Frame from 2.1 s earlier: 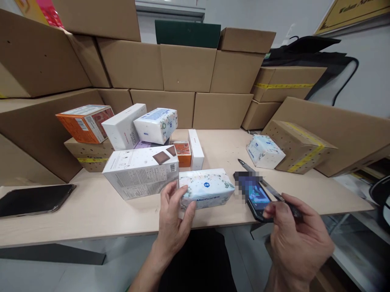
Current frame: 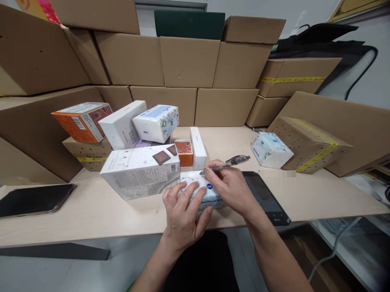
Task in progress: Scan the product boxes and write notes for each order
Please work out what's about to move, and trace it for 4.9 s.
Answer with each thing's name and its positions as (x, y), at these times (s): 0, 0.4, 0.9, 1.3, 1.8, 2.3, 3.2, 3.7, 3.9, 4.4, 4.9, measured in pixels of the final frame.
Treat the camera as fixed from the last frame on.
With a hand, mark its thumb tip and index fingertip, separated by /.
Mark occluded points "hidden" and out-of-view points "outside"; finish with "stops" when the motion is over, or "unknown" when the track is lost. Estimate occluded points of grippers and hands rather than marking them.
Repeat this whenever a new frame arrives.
white and blue floral tissue pack: (206, 190) (206, 190) (207, 190) (210, 188) (210, 188) (212, 187) (193, 186) stops
black and clear pen: (225, 165) (226, 164) (246, 165) (250, 180) (246, 190) (241, 201) stops
black handheld scanner: (266, 198) (266, 198) (266, 198) (266, 198) (266, 198) (264, 199) (280, 220) (236, 221) (230, 218) (228, 215) (228, 212)
left hand: (207, 205)/(205, 190) (207, 206)/(205, 189) (207, 206)/(205, 189) (207, 207)/(204, 188) (202, 207)/(203, 194) (205, 208)/(205, 191) (193, 220)/(201, 213) (206, 221)/(204, 194) (202, 217)/(198, 189) (201, 215)/(198, 187) (204, 216)/(199, 185)
right hand: (208, 169)/(205, 177) (207, 169)/(206, 179) (218, 163)/(215, 169) (241, 190)/(243, 183) (239, 192)/(241, 190) (256, 213)/(273, 197) (258, 223)/(294, 208) (215, 223)/(246, 207) (213, 223)/(242, 206) stops

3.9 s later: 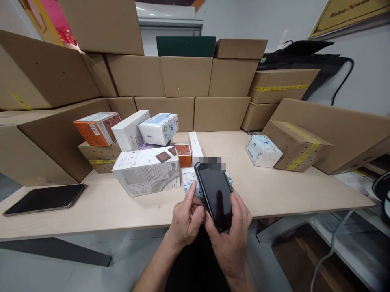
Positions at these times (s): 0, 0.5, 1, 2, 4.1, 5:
white and blue floral tissue pack: (190, 178) (190, 178) (190, 178) (190, 178) (206, 181) (242, 143)
black handheld scanner: (215, 194) (214, 193) (215, 192) (215, 192) (245, 181) (245, 181)
left hand: (199, 207)/(195, 182) (198, 205)/(195, 181) (200, 206)/(196, 180) (201, 205)/(196, 179) (189, 193)/(191, 184) (190, 198)/(183, 183)
right hand: (208, 211)/(231, 194) (207, 211)/(229, 194) (207, 209)/(229, 193) (206, 209)/(228, 194) (233, 188)/(240, 165) (245, 150)/(258, 140)

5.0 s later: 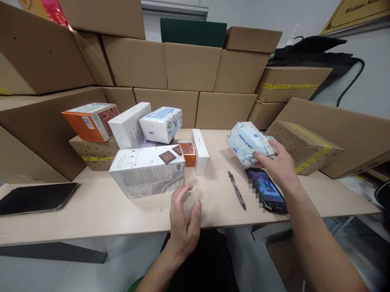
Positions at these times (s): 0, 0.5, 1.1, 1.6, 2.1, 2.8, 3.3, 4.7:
black and clear pen: (237, 191) (237, 191) (237, 191) (237, 191) (237, 191) (237, 191) (237, 191) (295, 176)
slim white box with red lettering: (200, 151) (200, 151) (220, 162) (227, 183) (233, 198) (218, 209) (220, 201) (215, 193)
left hand: (196, 203)/(189, 187) (199, 203)/(194, 187) (196, 200)/(192, 186) (192, 198)/(177, 180) (178, 207)/(177, 185) (178, 211)/(175, 196) (182, 210)/(178, 193) (190, 202)/(180, 185)
right hand: (254, 152)/(268, 141) (234, 149)/(242, 140) (234, 169)/(235, 158) (257, 194)/(252, 181) (263, 213)/(259, 196) (251, 224)/(249, 209) (247, 217)/(249, 206) (272, 186)/(276, 181)

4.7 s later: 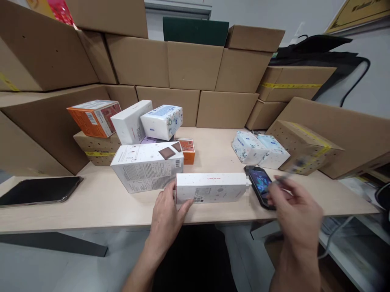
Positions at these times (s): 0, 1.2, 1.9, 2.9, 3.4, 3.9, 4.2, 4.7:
black and clear pen: (289, 172) (234, 162) (234, 163) (248, 195) stops
black handheld scanner: (262, 187) (262, 187) (262, 187) (262, 183) (263, 185) (248, 197) (221, 198) (219, 196)
slim white box with red lettering: (211, 187) (206, 185) (207, 185) (212, 181) (189, 180) stops
left hand: (188, 198)/(179, 181) (192, 197)/(183, 178) (192, 197)/(183, 177) (188, 195)/(179, 192) (188, 201)/(184, 206) (198, 210)/(199, 191) (202, 208)/(200, 182) (206, 207)/(200, 181)
right hand: (268, 182)/(272, 179) (212, 164)/(211, 176) (212, 164)/(211, 175) (252, 187)/(266, 182) (259, 192)/(277, 182) (238, 213)/(271, 192) (215, 215)/(243, 192) (211, 212)/(239, 192)

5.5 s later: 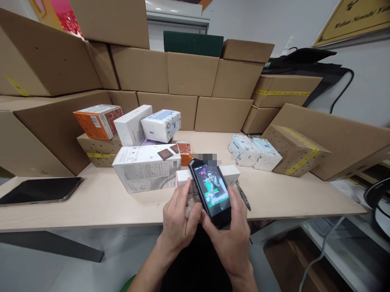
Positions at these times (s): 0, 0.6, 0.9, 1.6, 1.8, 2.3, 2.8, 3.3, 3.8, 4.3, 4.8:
black handheld scanner: (211, 191) (265, 190) (261, 186) (265, 190) stops
slim white box with red lettering: (185, 178) (208, 180) (207, 181) (254, 164) (270, 140) (270, 145) stops
white Super Meal chocolate box: (148, 168) (148, 168) (148, 168) (148, 168) (148, 168) (148, 168) (151, 168) (206, 185) (205, 185) stops
left hand: (195, 202)/(190, 179) (183, 191)/(177, 173) (184, 191)/(179, 174) (179, 196)/(168, 180) (181, 194)/(174, 180) (176, 195)/(172, 184) (126, 182)/(120, 169) (170, 197)/(172, 185) (178, 191)/(176, 182) (179, 192)/(178, 179) (181, 190)/(173, 176)
right hand: (205, 208)/(230, 187) (258, 195)/(280, 185) (256, 190)/(272, 185) (268, 180)/(283, 167) (281, 159)/(299, 147) (259, 160)/(268, 145) (187, 168)/(180, 159) (237, 191)/(236, 180) (236, 197)/(231, 186) (231, 195)/(231, 185) (256, 196)/(258, 190)

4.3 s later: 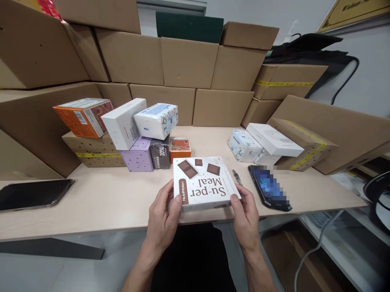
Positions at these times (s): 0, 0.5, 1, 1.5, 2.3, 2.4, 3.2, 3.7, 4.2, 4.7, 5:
black and clear pen: (238, 178) (238, 178) (243, 188) (240, 188) (238, 185) stops
black handheld scanner: (269, 187) (269, 187) (269, 187) (269, 187) (269, 187) (268, 186) (264, 188) (225, 191) (208, 191) stops
white Super Meal chocolate box: (205, 182) (204, 181) (205, 181) (205, 180) (206, 180) (206, 179) (206, 180) (194, 181) (187, 181) (186, 178) (186, 178)
left hand: (178, 194)/(176, 179) (180, 191)/(171, 176) (178, 196)/(179, 179) (182, 198)/(180, 180) (183, 196)/(182, 180) (183, 197)/(182, 180) (183, 198)/(181, 181) (183, 198)/(183, 180) (184, 199)/(189, 179) (185, 196)/(193, 178) (184, 196)/(192, 179)
right hand: (233, 195)/(233, 184) (260, 195)/(261, 187) (246, 194)/(247, 190) (239, 191)/(238, 187) (257, 190)/(258, 187) (269, 190)/(277, 187) (258, 194)/(279, 184) (217, 209)/(246, 188) (202, 207)/(226, 188) stops

